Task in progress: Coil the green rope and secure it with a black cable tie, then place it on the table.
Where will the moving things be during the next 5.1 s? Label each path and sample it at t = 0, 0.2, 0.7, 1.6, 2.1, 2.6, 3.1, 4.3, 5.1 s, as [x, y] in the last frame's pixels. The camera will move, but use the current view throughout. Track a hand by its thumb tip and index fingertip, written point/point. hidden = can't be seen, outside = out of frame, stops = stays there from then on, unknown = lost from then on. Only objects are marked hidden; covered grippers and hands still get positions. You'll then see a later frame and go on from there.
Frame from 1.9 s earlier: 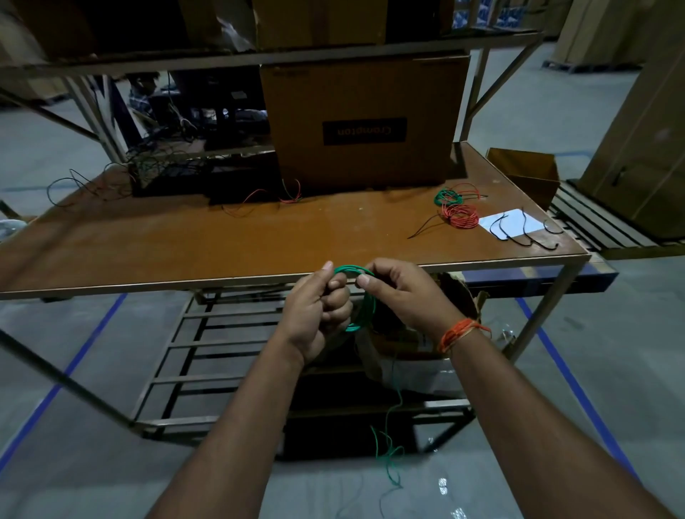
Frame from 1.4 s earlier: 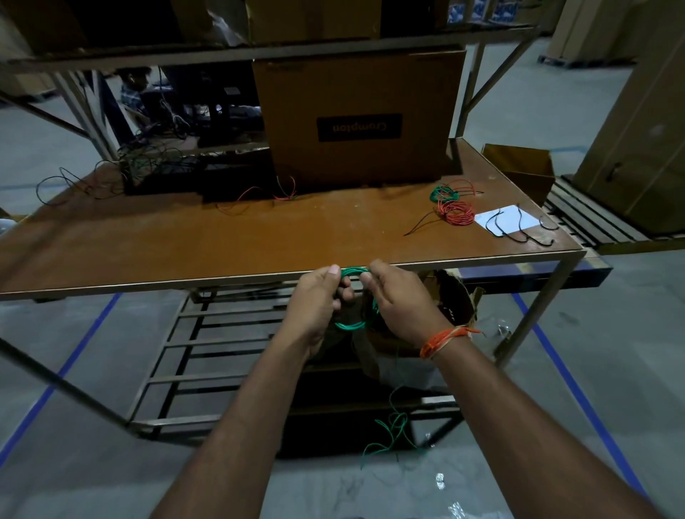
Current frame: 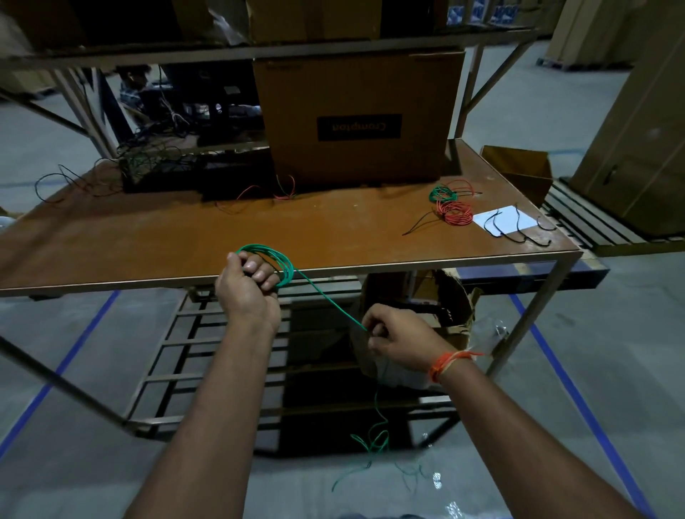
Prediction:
long green rope: [287, 274] [283, 276] [339, 316] [343, 334] [347, 328] [331, 314] [303, 303] [334, 322] [310, 285]
left hand: [235, 254]/[245, 257] [242, 253]/[255, 261] [321, 275]/[334, 303] [323, 287]/[321, 309] [323, 284]/[321, 305] [306, 272]/[306, 293] [268, 273]/[280, 288] [350, 302]/[331, 315] [306, 256]/[299, 263]
right hand: [372, 339]/[365, 331] [357, 331]/[352, 330] [352, 283]/[351, 284] [396, 356]/[392, 361] [373, 369]/[372, 377] [369, 352]/[369, 361] [380, 318]/[375, 330] [355, 232]/[352, 237] [328, 264]/[333, 267]

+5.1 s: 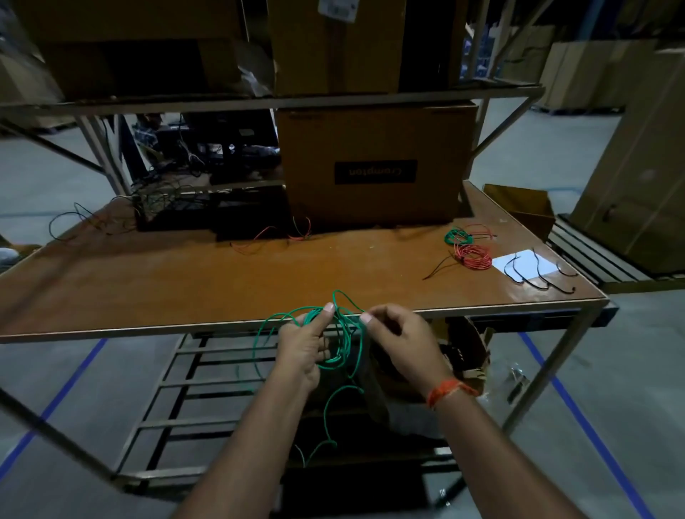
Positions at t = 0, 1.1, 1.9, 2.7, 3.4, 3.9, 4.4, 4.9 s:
long green rope: [340, 340] [309, 349] [298, 361] [327, 377] [322, 330] [295, 327] [335, 323] [329, 342]
left hand: [335, 308]/[328, 315] [302, 314]/[293, 329] [282, 330]/[261, 347] [311, 345]/[304, 360] [294, 310]/[300, 318] [271, 298]/[268, 312] [315, 294]/[310, 305] [308, 306]/[300, 319]
right hand: [361, 319]/[365, 321] [440, 320]/[438, 337] [449, 353]/[439, 378] [405, 330]/[406, 339] [364, 374]/[359, 369] [418, 428]/[409, 431] [387, 372]/[369, 362] [367, 366]/[366, 365]

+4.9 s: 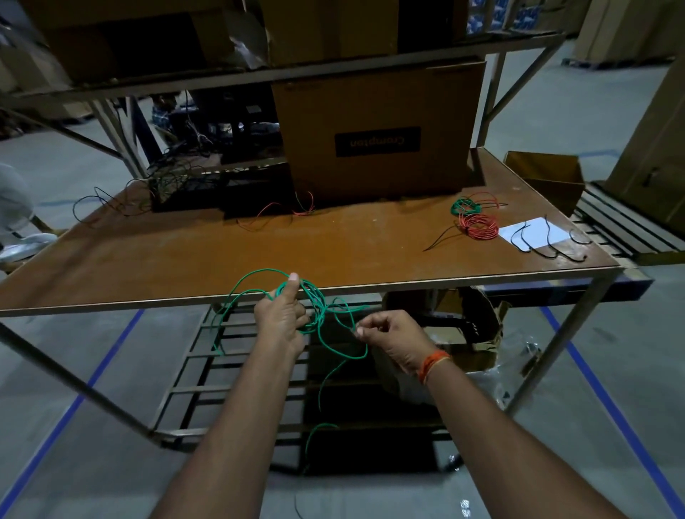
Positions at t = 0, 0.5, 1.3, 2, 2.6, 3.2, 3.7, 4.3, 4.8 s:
long green rope: [319, 311] [314, 316] [312, 342] [322, 345] [337, 362] [330, 343] [332, 352] [364, 368] [362, 380]
left hand: [298, 277]/[289, 289] [288, 283]/[284, 298] [315, 313]/[301, 337] [321, 321]/[306, 344] [341, 335]/[338, 341] [338, 318]/[333, 327] [335, 324]/[333, 334] [371, 359]/[367, 363] [369, 367]/[364, 371]
right hand: [357, 334]/[356, 333] [335, 353]/[345, 343] [364, 321]/[345, 307] [354, 339]/[356, 348] [362, 301]/[357, 297] [340, 336]/[340, 331] [351, 318]/[350, 326] [389, 274]/[388, 276] [395, 269]/[391, 271]

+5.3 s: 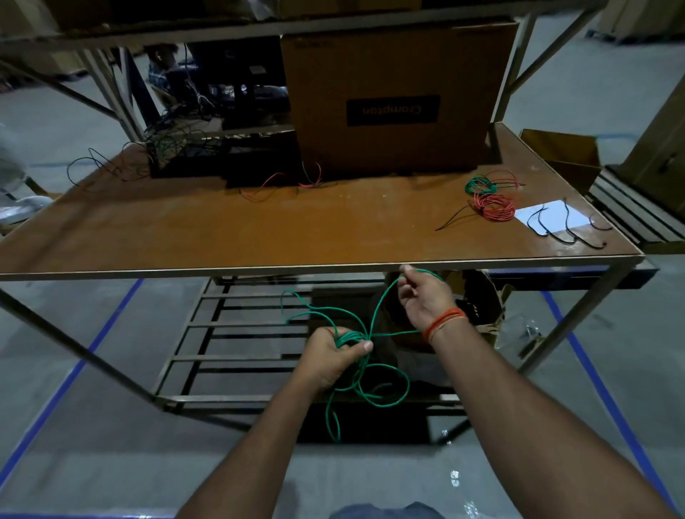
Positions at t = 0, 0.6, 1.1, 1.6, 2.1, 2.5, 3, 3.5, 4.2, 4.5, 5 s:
long green rope: [361, 358] [359, 362] [378, 376] [348, 380] [334, 382] [346, 372] [345, 368] [345, 377] [331, 377] [326, 377] [303, 394]
left hand: [369, 346]/[363, 351] [364, 341]/[360, 346] [382, 354]/[379, 359] [344, 389]/[331, 394] [335, 371]/[319, 384] [359, 369]/[341, 375] [327, 351]/[320, 362] [334, 358]/[329, 365] [320, 355]/[314, 361] [307, 344]/[307, 355] [298, 381]/[282, 390]
right hand: [400, 268]/[400, 269] [404, 277]/[403, 279] [401, 274]/[397, 274] [452, 254]/[458, 246] [400, 292]/[380, 305] [378, 314]/[377, 327] [380, 322]/[359, 350] [424, 347]/[421, 341] [363, 371]/[372, 376] [344, 410]/[362, 399] [416, 292]/[402, 309]

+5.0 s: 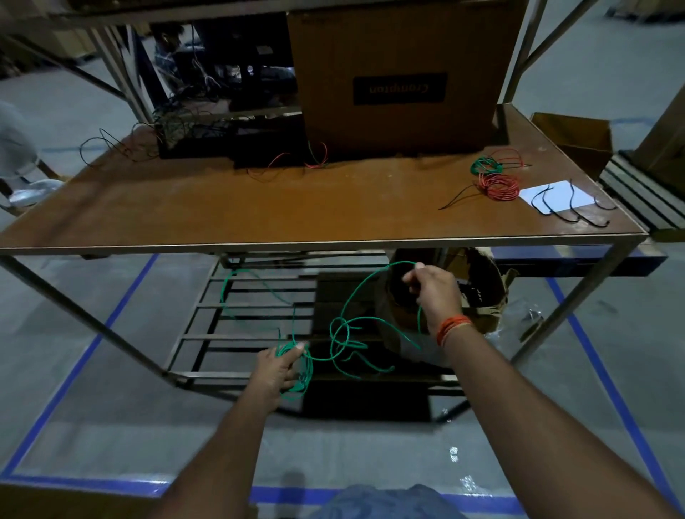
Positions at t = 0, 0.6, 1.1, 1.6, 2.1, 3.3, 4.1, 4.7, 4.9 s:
long green rope: [308, 358] [310, 366] [324, 360] [363, 326] [374, 308] [432, 245] [390, 230] [355, 238] [346, 233]
left hand: [304, 349]/[288, 357] [317, 343]/[306, 355] [331, 327]/[312, 339] [351, 266]/[350, 294] [363, 257]/[373, 281] [418, 180]/[425, 221] [365, 184]/[374, 209] [340, 189]/[340, 216] [327, 184]/[326, 211]
right hand: [418, 265]/[404, 280] [422, 335]/[429, 344] [415, 326]/[417, 339] [373, 290]/[363, 285] [385, 272]/[376, 271] [438, 230]/[440, 222] [451, 256]/[445, 262] [411, 272]/[405, 278] [398, 275]/[395, 285]

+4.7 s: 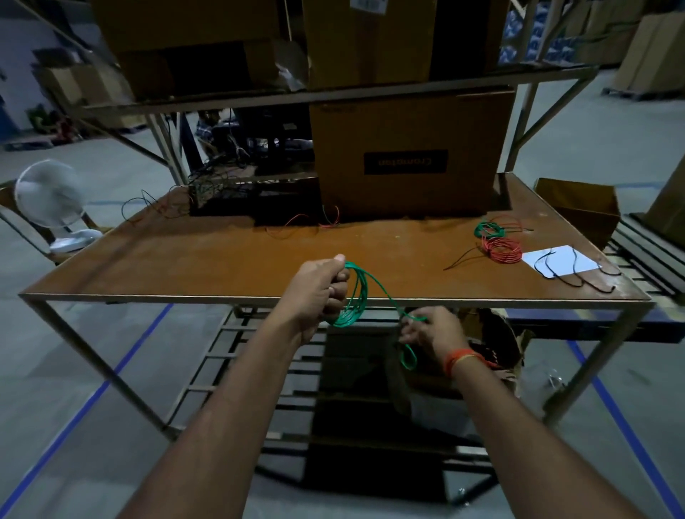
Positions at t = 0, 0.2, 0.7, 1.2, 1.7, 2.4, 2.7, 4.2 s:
long green rope: [358, 297] [349, 292] [354, 305] [350, 299] [352, 289] [359, 302] [358, 305] [321, 308]
left hand: [342, 255]/[341, 279] [331, 250]/[329, 274] [342, 262]/[341, 285] [332, 258]/[334, 280] [331, 247]/[332, 270] [342, 259]/[345, 278] [349, 262]/[351, 286] [293, 273]/[287, 290]
right hand: [414, 332]/[408, 337] [400, 335]/[397, 344] [427, 352]/[426, 366] [406, 340]/[397, 350] [403, 329]/[400, 336] [365, 283]/[358, 273] [364, 279]/[349, 275] [329, 287]/[324, 290]

